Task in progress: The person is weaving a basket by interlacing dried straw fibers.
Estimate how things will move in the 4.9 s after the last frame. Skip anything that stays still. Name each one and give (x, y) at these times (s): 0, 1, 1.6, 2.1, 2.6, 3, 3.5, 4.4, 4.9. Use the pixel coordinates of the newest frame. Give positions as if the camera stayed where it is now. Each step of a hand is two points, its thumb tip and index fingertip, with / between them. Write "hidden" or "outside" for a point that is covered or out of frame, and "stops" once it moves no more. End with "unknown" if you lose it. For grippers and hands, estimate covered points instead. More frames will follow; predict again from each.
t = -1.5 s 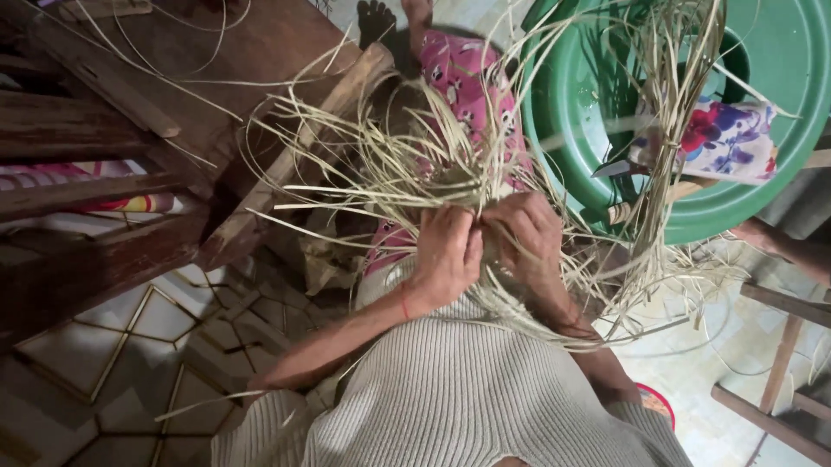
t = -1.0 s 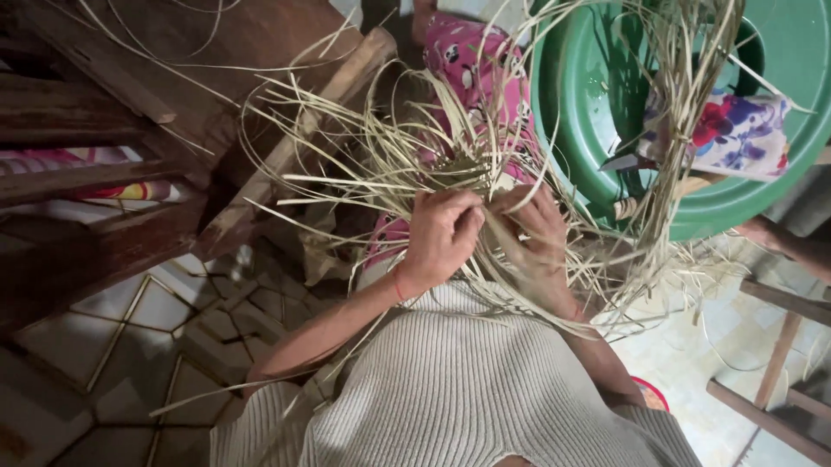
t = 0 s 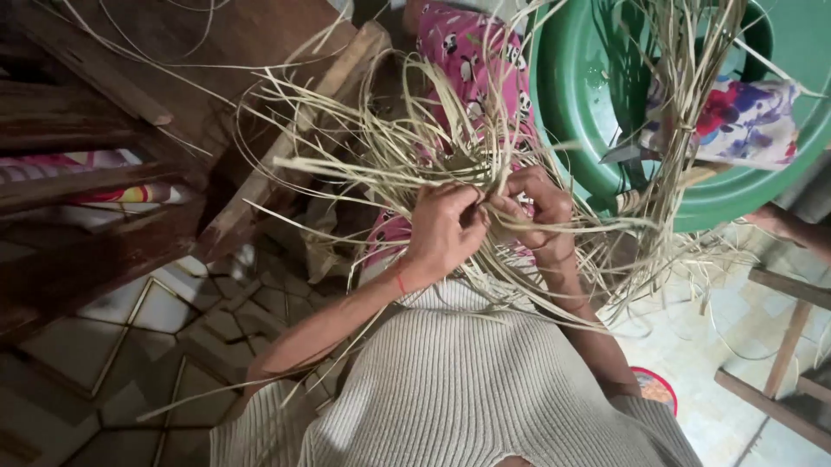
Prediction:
partly woven straw basket with loose strands: (478, 182) (474, 183) (477, 166) (481, 173) (481, 170) (482, 190) (476, 188) (480, 200) (471, 201)
left hand: (481, 210)/(482, 210) (468, 199)/(465, 214) (468, 196)/(469, 186) (465, 200)/(468, 184) (468, 190)/(473, 183) (475, 191)/(461, 210) (463, 212)/(446, 216) (466, 205)/(446, 220) (450, 217)/(441, 227)
right hand: (500, 198)/(499, 194) (507, 200)/(505, 191) (478, 185)/(478, 173) (477, 191)/(479, 180) (472, 203)/(480, 197) (702, 273)/(681, 268) (456, 236)/(451, 213) (415, 280)/(417, 274) (438, 299)/(425, 285)

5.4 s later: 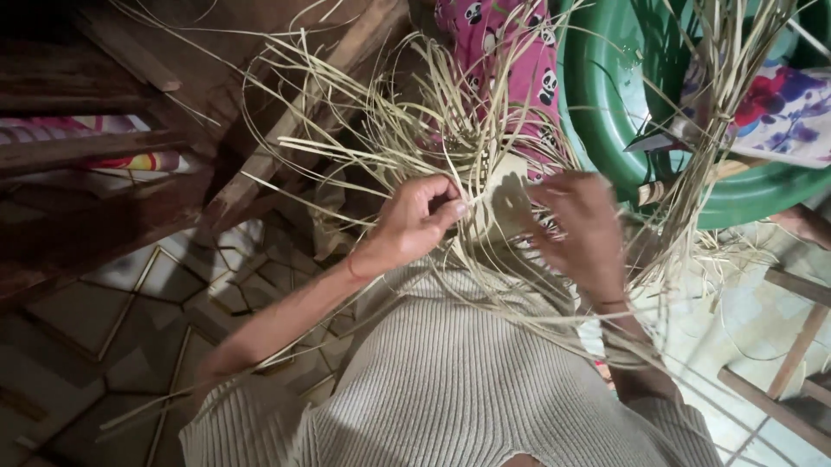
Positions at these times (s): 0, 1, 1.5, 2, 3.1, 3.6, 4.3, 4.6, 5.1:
partly woven straw basket with loose strands: (491, 188) (491, 173) (492, 166) (499, 163) (501, 165) (501, 167) (501, 174) (521, 164) (563, 143)
left hand: (465, 207)/(464, 216) (479, 203)/(491, 205) (487, 202)/(487, 197) (488, 186)/(493, 186) (499, 196)/(495, 190) (494, 184)/(495, 194) (491, 174)/(493, 176) (504, 152)/(497, 168) (547, 120)/(537, 140)
right hand: (529, 221)/(529, 193) (493, 203)/(486, 198) (489, 187)/(491, 184) (497, 197)/(497, 195) (499, 171)/(508, 165) (515, 200)/(512, 179) (727, 317)/(696, 321) (572, 310)/(585, 227) (514, 290)/(587, 199)

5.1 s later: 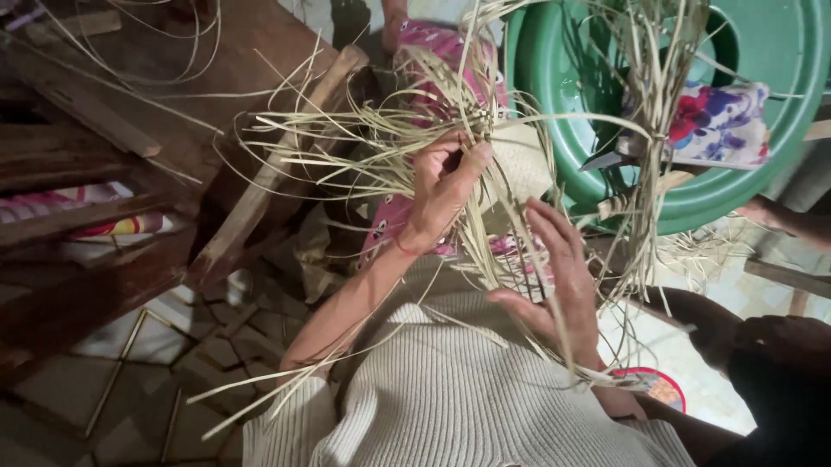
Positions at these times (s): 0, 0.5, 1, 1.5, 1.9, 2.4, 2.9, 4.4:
partly woven straw basket with loose strands: (504, 162) (519, 145) (509, 143) (511, 159) (512, 156) (514, 157) (519, 154) (515, 168)
left hand: (486, 144)/(481, 162) (506, 110)/(493, 131) (489, 128)/(481, 142) (491, 177)/(490, 180) (496, 186)/(483, 196) (509, 181)/(498, 187) (511, 190)/(513, 177) (509, 199)/(506, 194)
right hand: (479, 298)/(527, 207) (474, 261)/(509, 195) (512, 259)/(529, 206) (501, 234)/(527, 185) (487, 210)/(512, 166) (507, 200)/(521, 170) (510, 190)/(517, 184) (498, 243)/(510, 230)

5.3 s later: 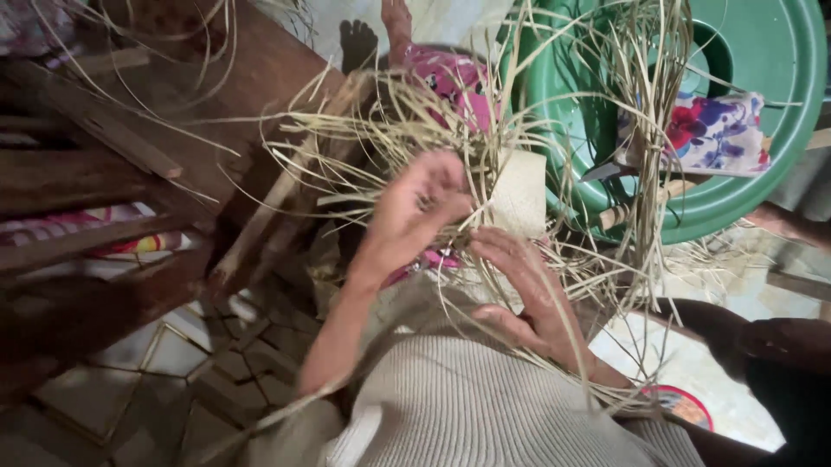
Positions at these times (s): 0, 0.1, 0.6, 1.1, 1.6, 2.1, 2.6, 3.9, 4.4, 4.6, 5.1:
left hand: (469, 212)/(455, 180) (438, 240)/(414, 113) (445, 249)/(428, 136) (438, 237)/(422, 138) (467, 222)/(465, 221) (462, 226)/(470, 220) (471, 230)/(480, 225) (477, 234)/(485, 222) (476, 223)/(484, 223) (481, 231)/(487, 222) (495, 236)/(493, 230)
right hand: (469, 313)/(468, 242) (469, 312)/(470, 236) (461, 302)/(465, 234) (462, 300)/(461, 241) (489, 263)/(487, 244) (497, 226)/(492, 211) (478, 239)/(477, 235) (489, 224)/(488, 220) (523, 196)/(548, 222) (492, 236)/(490, 225) (511, 209)/(515, 208)

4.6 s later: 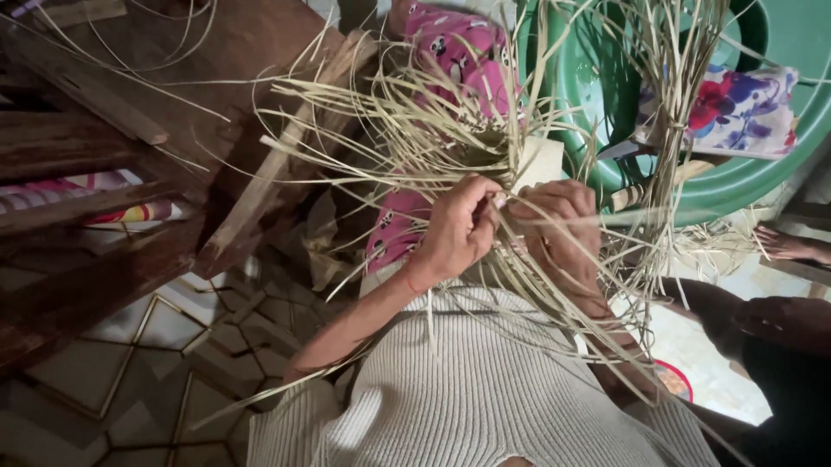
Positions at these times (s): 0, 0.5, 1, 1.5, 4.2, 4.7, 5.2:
partly woven straw basket with loose strands: (519, 166) (524, 165) (520, 172) (523, 174) (485, 192) (481, 189) (474, 185)
left hand: (495, 212)/(503, 202) (510, 218)/(509, 211) (513, 207)/(510, 209) (509, 201)/(512, 203) (478, 185)/(454, 211) (459, 208)/(451, 206) (443, 206)/(449, 210)
right hand: (509, 218)/(508, 206) (531, 190)/(535, 189) (556, 232)/(543, 228) (572, 209)/(567, 201) (527, 281)/(522, 219) (424, 289)/(421, 269) (480, 249)/(475, 217)

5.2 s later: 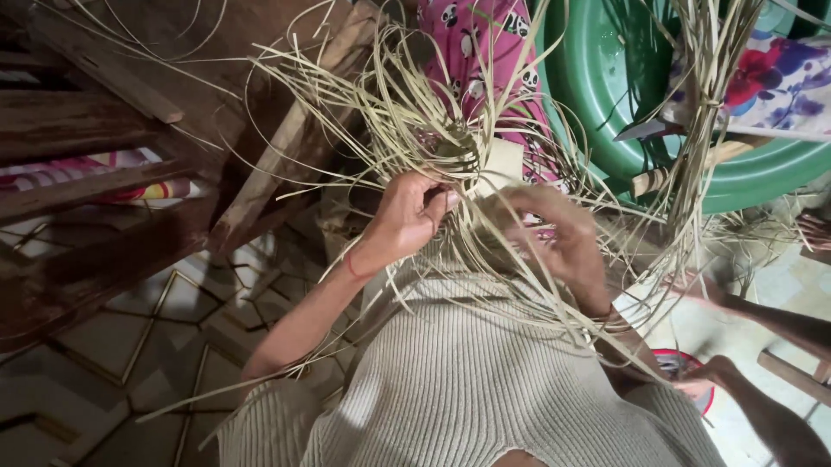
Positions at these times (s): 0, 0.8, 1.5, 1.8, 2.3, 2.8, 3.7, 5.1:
partly woven straw basket with loose strands: (486, 175) (479, 163) (476, 159) (479, 162) (480, 164) (470, 169) stops
left hand: (454, 196)/(460, 201) (452, 197)/(457, 204) (448, 200)/(456, 199) (454, 206)/(463, 200) (463, 206)/(467, 214) (472, 213)/(471, 206) (475, 207)/(474, 196) (467, 202)/(469, 204)
right hand: (491, 243)/(486, 209) (480, 227)/(478, 197) (459, 207)/(461, 189) (463, 212)/(460, 200) (470, 221)/(472, 207) (481, 205)/(474, 193) (488, 187)/(487, 187) (480, 189)/(482, 181)

